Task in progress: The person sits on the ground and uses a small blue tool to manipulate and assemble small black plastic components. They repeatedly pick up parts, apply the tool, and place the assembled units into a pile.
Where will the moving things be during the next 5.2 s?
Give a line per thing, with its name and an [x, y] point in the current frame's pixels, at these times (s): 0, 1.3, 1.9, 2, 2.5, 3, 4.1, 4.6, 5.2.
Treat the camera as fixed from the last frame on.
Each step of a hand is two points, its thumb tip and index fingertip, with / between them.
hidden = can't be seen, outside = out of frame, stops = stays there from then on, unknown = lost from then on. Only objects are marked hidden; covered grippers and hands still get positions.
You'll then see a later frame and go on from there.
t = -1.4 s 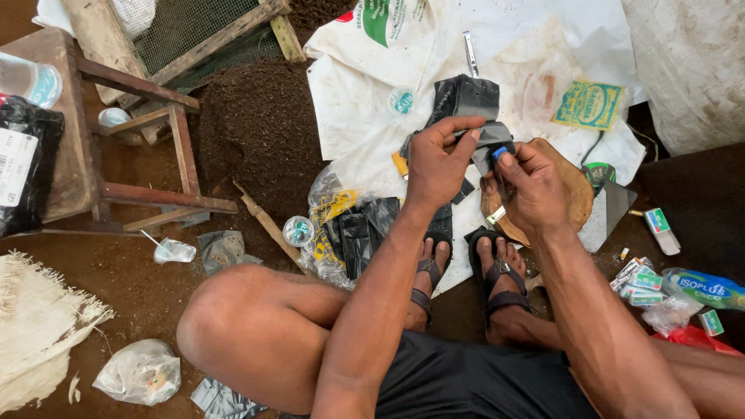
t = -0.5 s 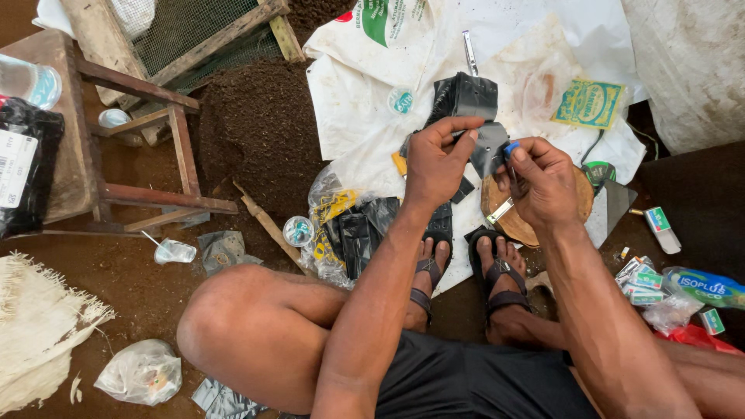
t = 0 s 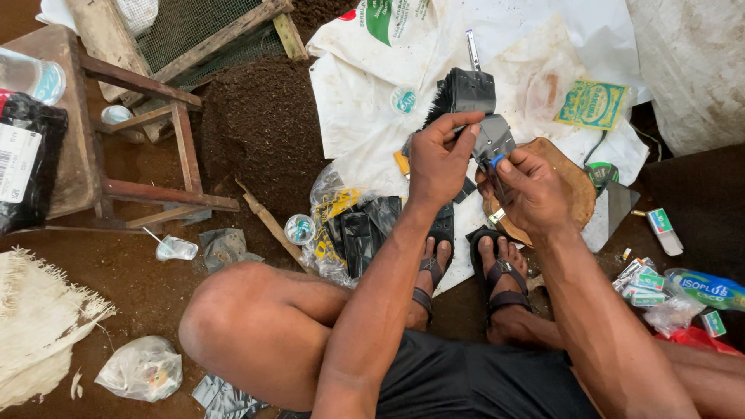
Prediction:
small blue and metal stapler: [497, 170] [566, 141] [565, 141] [567, 139] [516, 160] [499, 169] [510, 164] [512, 162] [499, 169]
bunch of small black plastic bags: [485, 126] [498, 131] [499, 139] [502, 141] [468, 114] [480, 126] stops
left hand: [475, 126]/[480, 114] [478, 132]/[492, 122] [484, 138]/[493, 132] [486, 139]/[494, 132] [457, 122]/[462, 110] [469, 126]/[475, 115] [473, 130]/[479, 117] stops
right hand: [503, 163]/[488, 159] [527, 146]/[533, 134] [527, 136]/[534, 143] [536, 137]/[538, 147] [537, 149]/[508, 145] [508, 158]/[489, 153] [521, 153]/[504, 150] [524, 153]/[510, 150] [506, 160]/[489, 155]

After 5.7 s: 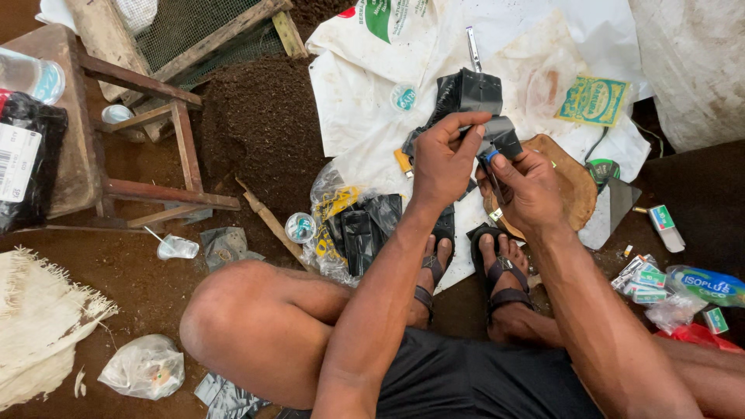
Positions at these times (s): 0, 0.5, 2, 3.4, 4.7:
small blue and metal stapler: [491, 165] [562, 151] [520, 158] [500, 163] [499, 168]
bunch of small black plastic bags: [489, 123] [496, 128] [470, 112] [486, 124] [486, 123]
left hand: [479, 128]/[485, 117] [476, 127]/[482, 103] [460, 120]/[463, 105] [476, 127]/[479, 111] [474, 125]/[475, 110]
right hand: [498, 158]/[487, 155] [526, 145]/[537, 169] [536, 153]/[508, 146] [503, 160]/[495, 152] [508, 165]/[493, 162]

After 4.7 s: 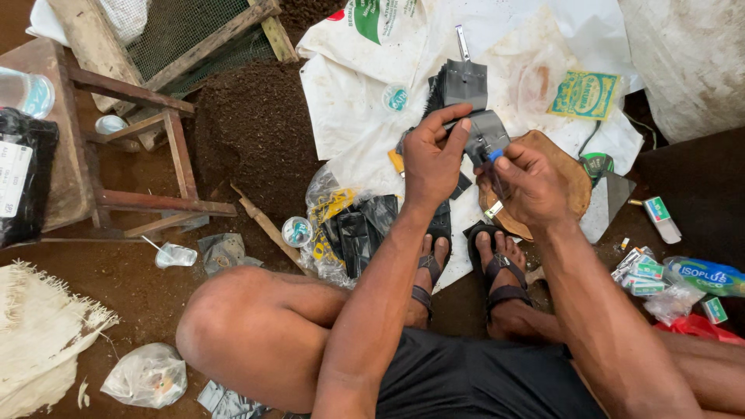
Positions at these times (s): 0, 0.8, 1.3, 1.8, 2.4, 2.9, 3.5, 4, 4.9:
small blue and metal stapler: [494, 164] [488, 168] [545, 141] [537, 142] [538, 137] [490, 161] [492, 164] [494, 160] [505, 156]
bunch of small black plastic bags: [478, 120] [483, 123] [489, 134] [487, 135] [481, 129] [460, 112] [473, 121] [478, 123] [478, 125]
left hand: [466, 122]/[467, 107] [470, 127]/[472, 112] [482, 145]/[479, 114] [473, 137]/[481, 127] [470, 133]/[472, 120] [447, 116]/[449, 103] [463, 125]/[465, 110] stops
right hand: [502, 161]/[487, 159] [491, 165]/[485, 165] [532, 134]/[508, 128] [501, 151]/[510, 149] [514, 138]/[510, 148] [502, 154]/[482, 152] [503, 156]/[487, 155] [503, 154]/[491, 154] [516, 147]/[501, 143]

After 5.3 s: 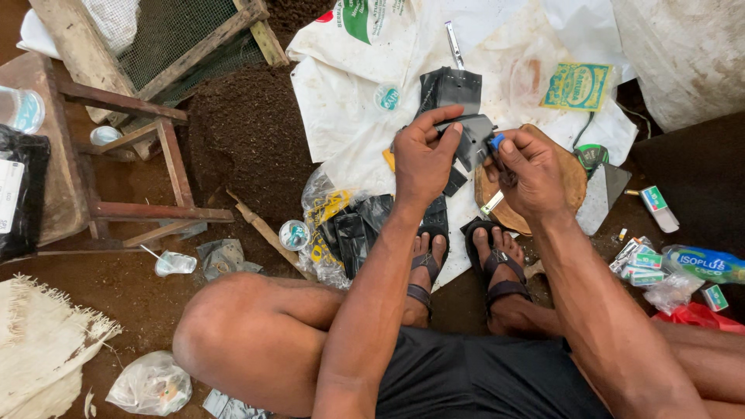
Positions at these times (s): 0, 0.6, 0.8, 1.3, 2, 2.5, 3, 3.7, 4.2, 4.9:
small blue and metal stapler: [497, 152] [502, 152] [493, 160] [484, 164] [524, 149] [544, 130] [539, 129] [530, 139] [518, 141] [485, 163]
bunch of small black plastic bags: [470, 122] [469, 122] [465, 118] [472, 120] [479, 124] [482, 124] [486, 129] [478, 128] [463, 115] [458, 107]
left hand: [458, 126]/[459, 108] [458, 125]/[460, 108] [454, 122]/[455, 105] [459, 124]/[461, 106] [461, 122]/[464, 109] [470, 129]/[456, 96] [467, 136]/[454, 86] [463, 145]/[474, 121] [453, 120]/[458, 108] [447, 112]/[452, 97]
right hand: [507, 144]/[495, 141] [519, 143]/[495, 142] [506, 146]/[483, 147] [491, 155]/[474, 153] [490, 149]/[492, 150] [504, 140]/[512, 132] [511, 131]/[510, 137] [499, 143]/[497, 135] [492, 146]/[490, 150] [496, 156]/[481, 149]

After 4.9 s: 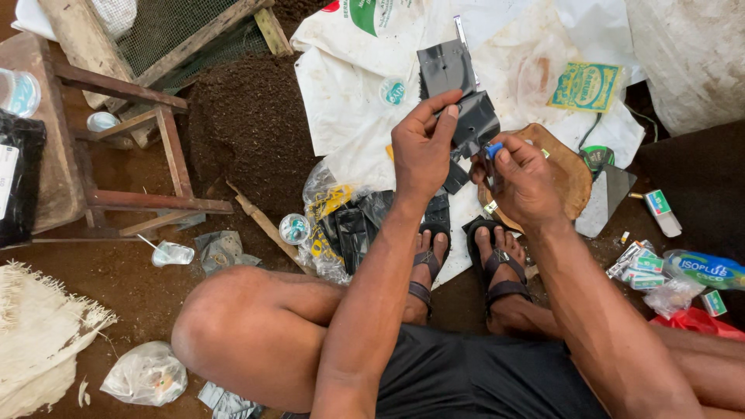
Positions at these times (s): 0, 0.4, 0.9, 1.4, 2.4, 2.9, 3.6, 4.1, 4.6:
small blue and metal stapler: [491, 161] [494, 156] [493, 160] [496, 157] [509, 152] [511, 150] [491, 161] [529, 142] [582, 122]
bunch of small black plastic bags: [466, 102] [460, 100] [469, 107] [475, 107] [474, 111] [476, 110] [479, 107] [482, 113] [492, 127]
left hand: [454, 107]/[460, 92] [446, 106]/[450, 91] [459, 109]/[463, 95] [465, 112]/[468, 97] [463, 115]/[467, 100] [466, 114]/[470, 99] [468, 114]/[472, 101] [467, 118]/[471, 106] [475, 125]/[481, 107]
right hand: [502, 154]/[487, 147] [507, 150]/[490, 139] [505, 153]/[487, 141] [505, 148]/[490, 142] [522, 140]/[504, 134] [528, 140]/[506, 140] [500, 153]/[486, 154] [503, 145]/[510, 146] [554, 115]/[540, 115]

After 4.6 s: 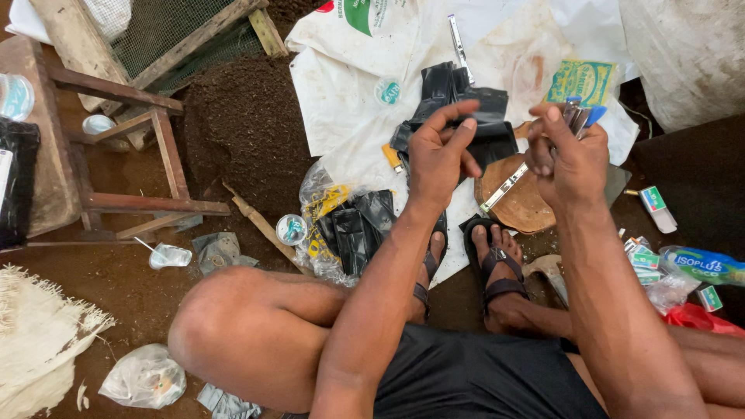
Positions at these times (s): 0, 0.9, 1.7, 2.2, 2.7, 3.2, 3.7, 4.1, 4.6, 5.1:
small blue and metal stapler: [579, 120] [543, 128] [499, 147] [499, 149] [498, 150] [499, 148] [507, 145] [508, 144] [490, 155] [491, 156]
bunch of small black plastic bags: [489, 126] [488, 128] [461, 101] [475, 112] stops
left hand: [472, 124]/[478, 106] [469, 127]/[476, 115] [452, 107]/[457, 91] [466, 116]/[472, 98] stops
right hand: [551, 113]/[537, 113] [512, 130]/[521, 135] [514, 145]/[493, 137] [512, 146]/[492, 142] [510, 146]/[492, 143] [506, 143]/[495, 141] [521, 138]/[503, 134] [516, 136]/[503, 138] [501, 149]/[485, 154] [499, 151]/[485, 149]

